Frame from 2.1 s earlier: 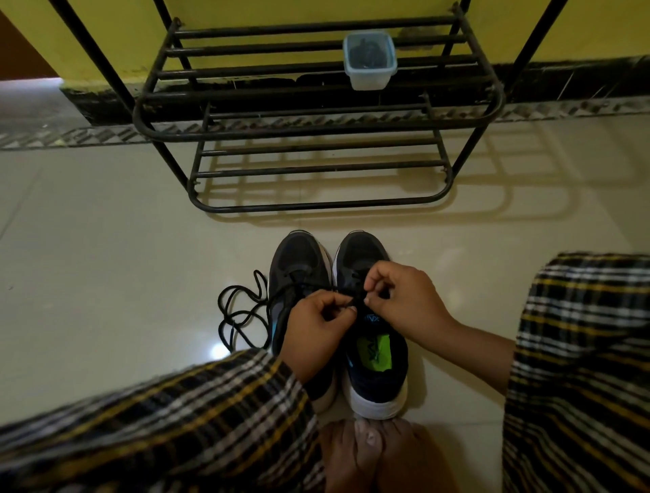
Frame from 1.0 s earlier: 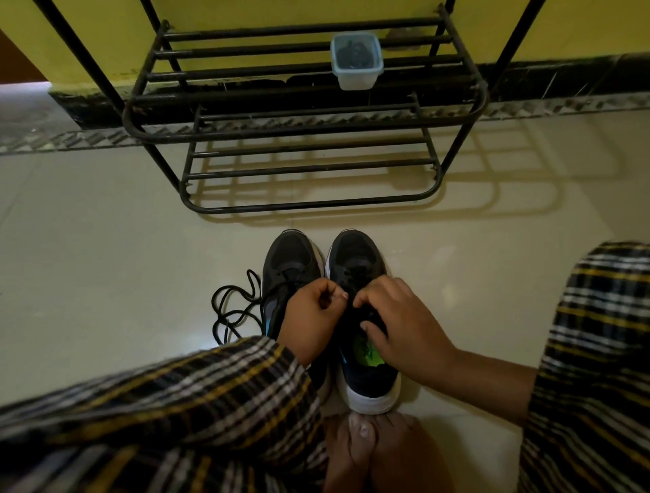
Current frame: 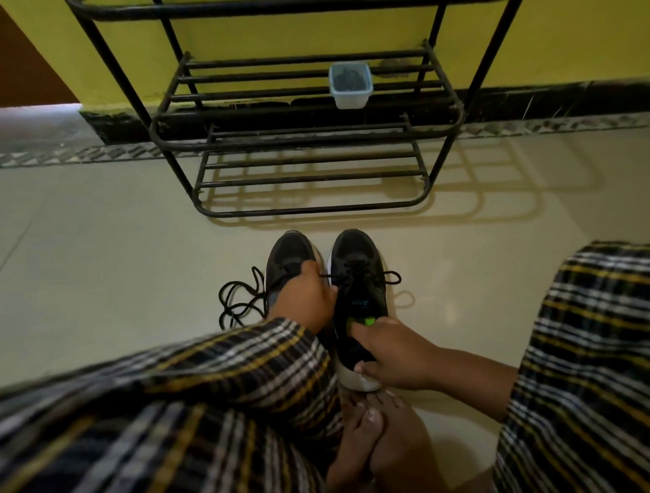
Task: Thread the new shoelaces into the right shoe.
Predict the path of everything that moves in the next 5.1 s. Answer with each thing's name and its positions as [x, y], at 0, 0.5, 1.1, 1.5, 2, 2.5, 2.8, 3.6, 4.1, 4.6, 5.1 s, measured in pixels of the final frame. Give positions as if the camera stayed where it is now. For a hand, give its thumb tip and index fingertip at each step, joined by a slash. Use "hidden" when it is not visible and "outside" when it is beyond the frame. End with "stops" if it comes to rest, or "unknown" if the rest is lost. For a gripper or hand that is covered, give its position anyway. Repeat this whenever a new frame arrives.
black shoelace: [355, 274] [336, 275] [328, 278] [330, 277] [330, 276] [332, 269] [339, 276] [347, 271] [349, 279] [344, 280] [350, 277]
left hand: [331, 282]/[322, 274] [276, 241]/[287, 249] [240, 276]/[241, 284] [263, 296]/[266, 285] [246, 272]/[250, 277] [314, 263]/[321, 259] [325, 268]/[331, 272] [274, 266]/[278, 275] [341, 288]/[349, 281] [332, 289]/[340, 286] [341, 293]/[347, 286]
right hand: [346, 355]/[349, 334] [349, 355]/[346, 334] [348, 356]/[345, 333] [348, 356]/[346, 333] [344, 360]/[345, 336] [338, 296]/[333, 261] [341, 293]/[343, 291] [399, 269]/[402, 282] [356, 278]/[351, 284] [365, 298]/[388, 301] [364, 300]/[387, 309]

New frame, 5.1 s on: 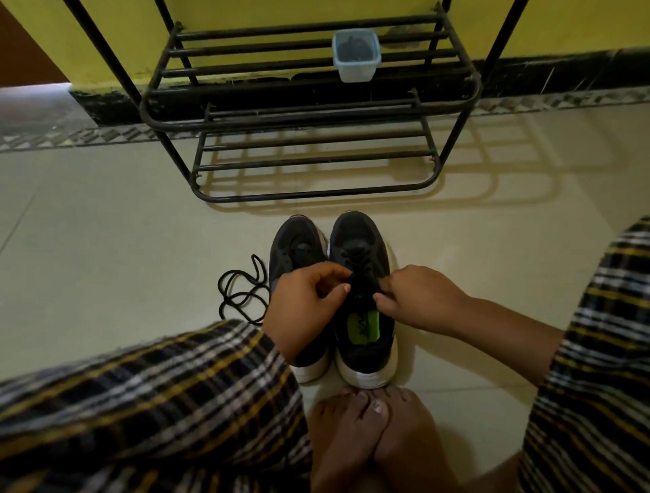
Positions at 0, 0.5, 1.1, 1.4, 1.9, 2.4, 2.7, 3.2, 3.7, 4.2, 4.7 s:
black shoelace: [355, 266] [348, 265] [347, 268] [344, 264] [350, 270] [366, 268] [374, 262] [373, 272] [370, 272] [378, 255] [382, 254]
left hand: [347, 283]/[353, 275] [346, 284]/[349, 286] [347, 288]/[350, 293] [352, 275]/[346, 300] [349, 276]/[351, 293] [351, 313]/[324, 269] [353, 312]/[325, 271] [350, 312]/[324, 275] [348, 313]/[335, 290] stops
right hand: [371, 290]/[395, 298] [360, 298]/[392, 307] [356, 304]/[382, 313] [352, 304]/[377, 312] [355, 282]/[355, 281] [382, 273]/[379, 282] [403, 224]/[398, 232] [405, 263]/[397, 270] [398, 281]/[396, 295] [410, 189]/[396, 194] [421, 189]/[408, 191]

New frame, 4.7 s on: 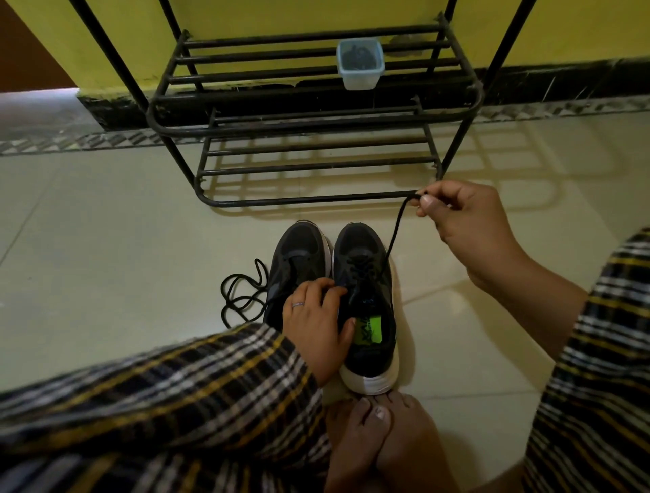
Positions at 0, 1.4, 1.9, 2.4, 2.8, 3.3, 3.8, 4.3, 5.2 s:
black shoelace: [385, 259] [350, 288] [349, 288] [350, 288] [352, 279] [351, 284] [354, 276] [357, 273] [305, 274]
left hand: [354, 316]/[342, 295] [347, 294]/[345, 287] [348, 295]/[347, 289] [345, 293]/[349, 289] [346, 287]/[348, 287] [342, 287]/[348, 288] [349, 281]/[347, 291] [348, 275]/[345, 285] [144, 216]/[148, 211]
right hand: [424, 196]/[411, 197] [352, 288]/[355, 297] [351, 284]/[352, 294] [359, 286]/[358, 293] [353, 281]/[353, 281] [351, 288]/[351, 296] [350, 294]/[351, 279] [351, 305]/[361, 307] [346, 357]/[353, 343]

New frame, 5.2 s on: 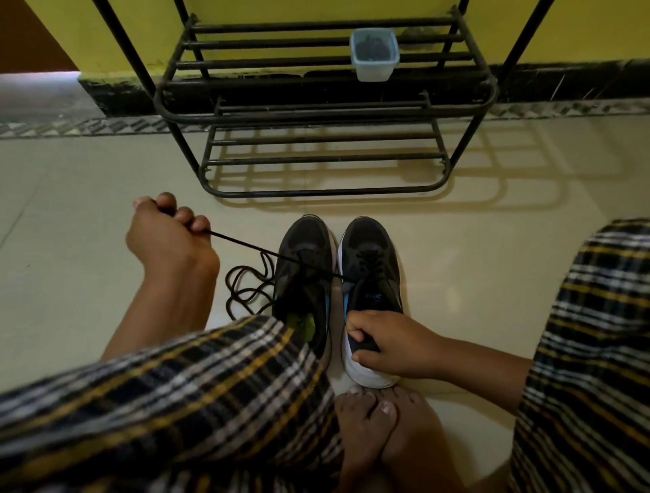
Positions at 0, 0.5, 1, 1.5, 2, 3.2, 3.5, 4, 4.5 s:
black shoelace: [315, 267] [337, 277] [350, 274] [354, 280] [354, 281] [360, 267] [360, 245] [367, 264] [371, 270]
left hand: [153, 203]/[158, 198] [259, 214]/[262, 222] [317, 269]/[331, 243] [337, 286]/[341, 266] [335, 284]/[342, 285] [332, 262]/[332, 252] [324, 217]/[326, 250] [315, 246]/[306, 229] [356, 273]/[363, 272]
right hand: [354, 351]/[362, 337] [353, 351]/[364, 339] [353, 354]/[362, 338] [352, 352]/[362, 337] [352, 353]/[360, 337] [387, 267]/[376, 278] [401, 246]/[392, 257] [398, 255]/[402, 259] [381, 282]/[394, 277]

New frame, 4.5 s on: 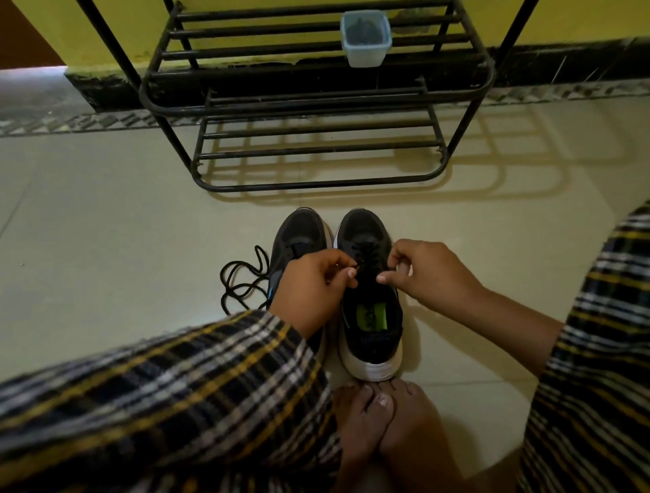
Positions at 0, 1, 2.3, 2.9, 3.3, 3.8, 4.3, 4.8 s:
black shoelace: [366, 262] [370, 258] [371, 274] [372, 278] [370, 269] [374, 265] [396, 250] [375, 261]
left hand: [350, 266]/[357, 265] [375, 284]/[377, 283] [369, 277]/[371, 290] [368, 288]/[368, 282] [366, 279]/[364, 274] [367, 291]/[366, 266] [365, 297]/[343, 250] [364, 297]/[341, 253]
right hand: [376, 275]/[390, 269] [387, 276]/[394, 281] [375, 288]/[383, 288] [379, 292]/[377, 282] [377, 298]/[370, 272] [384, 271]/[381, 277] [432, 175]/[426, 184] [393, 252]/[392, 261]

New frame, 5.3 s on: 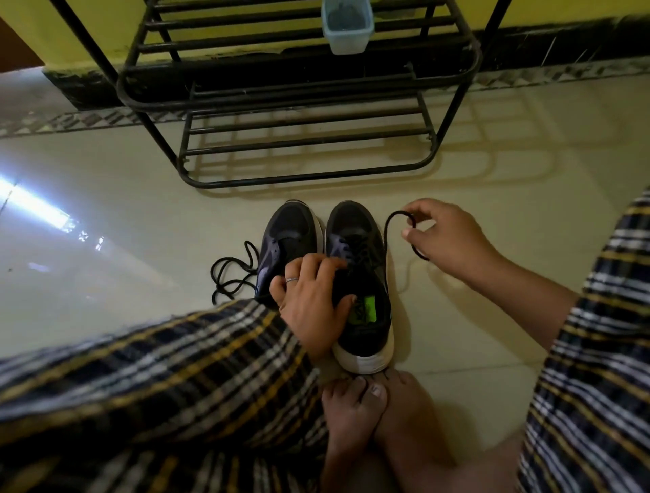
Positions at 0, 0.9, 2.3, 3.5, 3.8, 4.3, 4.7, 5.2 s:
black shoelace: [382, 244] [368, 262] [352, 247] [345, 235] [343, 243] [352, 256] stops
left hand: [354, 291]/[343, 260] [353, 283]/[322, 236] [350, 273]/[351, 272] [340, 265]/[341, 222] [308, 242]/[311, 240] [256, 259]/[258, 258] [252, 256]/[251, 237] [331, 271]/[338, 264]
right hand: [403, 225]/[399, 209] [403, 219]/[399, 205] [360, 251]/[355, 257] [360, 247]/[360, 256] [369, 241]/[369, 252] [406, 260]/[415, 273] [403, 248]/[407, 247] [373, 266]/[369, 264]

